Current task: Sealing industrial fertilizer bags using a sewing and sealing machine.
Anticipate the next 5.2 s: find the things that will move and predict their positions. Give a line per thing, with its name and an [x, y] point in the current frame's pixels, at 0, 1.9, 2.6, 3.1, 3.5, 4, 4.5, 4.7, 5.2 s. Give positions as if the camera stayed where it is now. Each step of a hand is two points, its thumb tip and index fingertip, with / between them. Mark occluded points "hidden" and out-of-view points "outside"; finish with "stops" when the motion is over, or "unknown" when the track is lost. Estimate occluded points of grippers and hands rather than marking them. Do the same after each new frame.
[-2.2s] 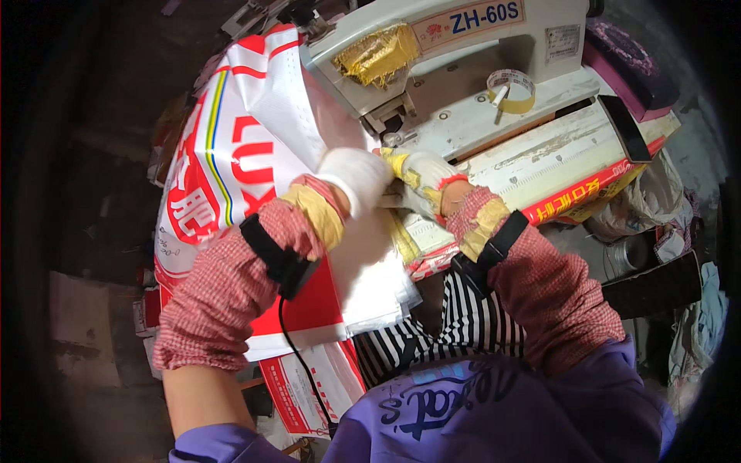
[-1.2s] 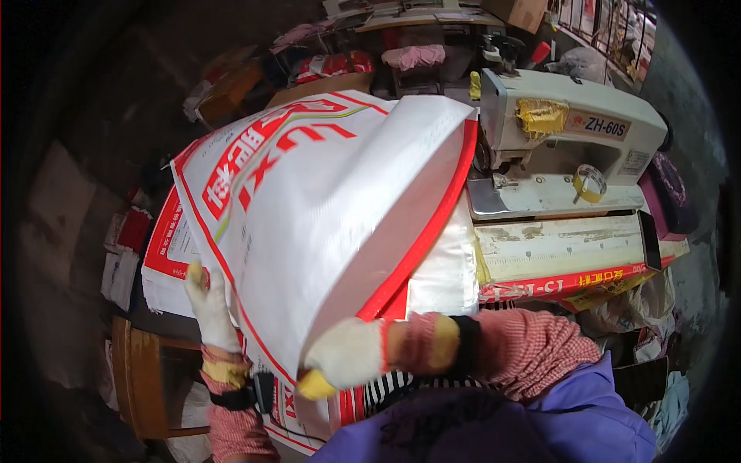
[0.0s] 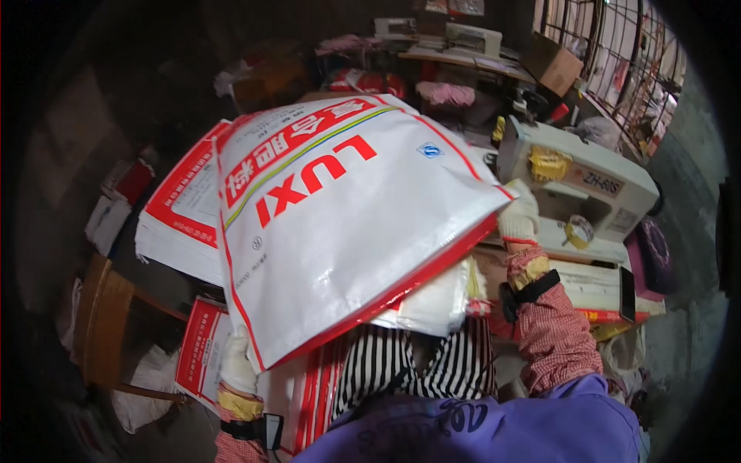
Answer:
red and white LUXI fertilizer bag: [336, 214] [235, 354] [273, 357] stops
red and white LUXI fertilizer bag: [185, 208] [185, 208] [185, 208] [185, 208] [318, 199] [322, 199] [304, 207] [295, 210] [294, 241]
left hand: [237, 326]/[252, 318] [288, 457]/[287, 459] [255, 430]/[247, 435] [411, 292]/[404, 265] [408, 255]/[405, 250] [355, 184]/[360, 191] [335, 345]/[341, 340] [346, 347]/[351, 343] [419, 180]/[422, 178]
right hand: [499, 192]/[503, 197] [321, 326]/[330, 320] [312, 336]/[292, 326] [479, 239]/[472, 237] [439, 252]/[437, 254] [429, 268]/[437, 269] [432, 182]/[426, 176] [442, 162]/[440, 154] [368, 224]/[368, 213]

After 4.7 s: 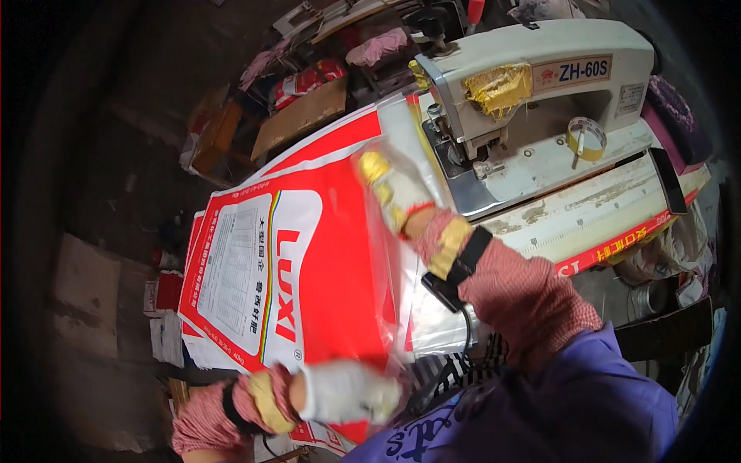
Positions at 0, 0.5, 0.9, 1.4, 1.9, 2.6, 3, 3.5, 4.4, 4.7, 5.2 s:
red and white LUXI fertilizer bag: [289, 272] [309, 293] [304, 269] [334, 262] [330, 272] [385, 308] [395, 311] [395, 265] [327, 247] [319, 240] [306, 224]
left hand: [381, 407]/[385, 401] [365, 190]/[367, 185] [328, 76]/[327, 74] [294, 26]/[282, 33] [292, 29]/[278, 39] [415, 152]/[414, 150] [430, 156]/[436, 156] [399, 98]/[400, 97] [511, 269]/[480, 268] [429, 278]/[404, 250] [373, 395]/[361, 381]
right hand: [376, 151]/[370, 143] [341, 274]/[340, 254] [353, 336]/[334, 325] [477, 253]/[480, 232] [432, 281]/[435, 268] [542, 327]/[531, 315] [546, 336]/[541, 306] [491, 260]/[488, 241] [463, 202]/[461, 200] [466, 211]/[462, 205] [454, 214]/[450, 205]

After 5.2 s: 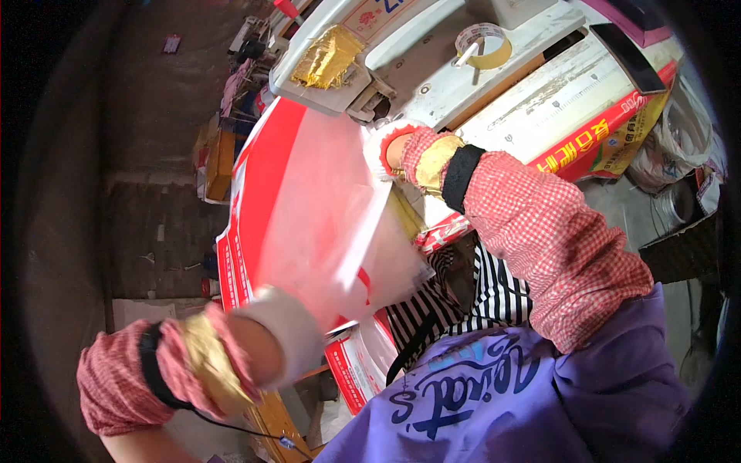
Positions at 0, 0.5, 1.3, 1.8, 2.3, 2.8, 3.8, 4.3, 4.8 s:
red and white LUXI fertilizer bag: [295, 220] [298, 210] [271, 181] [263, 172] [268, 166] [286, 186] [266, 221] [268, 217] [241, 171]
left hand: [300, 347]/[298, 338] [367, 353]/[370, 350] [328, 285]/[316, 278] [336, 312]/[334, 302] [370, 272]/[374, 270] [386, 287]/[400, 272] [393, 284]/[401, 273] [368, 321]/[373, 313] [368, 155]/[370, 152]
right hand: [387, 175]/[385, 167] [408, 194]/[409, 184] [373, 205]/[368, 187] [371, 193]/[370, 179] [374, 203]/[372, 196] [387, 162]/[390, 159] [391, 203]/[399, 170] [412, 181]/[422, 170] [371, 150]/[366, 148]

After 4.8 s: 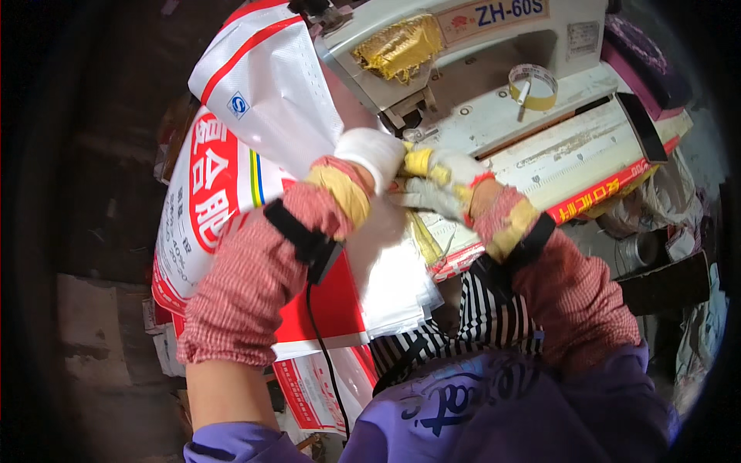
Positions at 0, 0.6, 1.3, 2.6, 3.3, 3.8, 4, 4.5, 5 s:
red and white LUXI fertilizer bag: [249, 156] [207, 197] [258, 291] [338, 376] [256, 396] stops
red and white LUXI fertilizer bag: [318, 295] [318, 295] [318, 295] [318, 295] [318, 295] [242, 262] [232, 270] [220, 287] [221, 278]
left hand: [384, 168]/[384, 165] [177, 297]/[174, 283] [287, 374]/[292, 358] [379, 435]/[381, 436] [323, 318]/[311, 303] [348, 253]/[345, 242] [303, 252]/[305, 245] [240, 303]/[240, 297] [307, 342]/[302, 337]
right hand: [399, 165]/[387, 161] [325, 214]/[331, 209] [356, 316]/[344, 320] [311, 383]/[307, 380] [397, 222]/[393, 219] [364, 238]/[370, 229] [352, 258]/[363, 250] [321, 374]/[321, 367] [287, 189]/[279, 198]

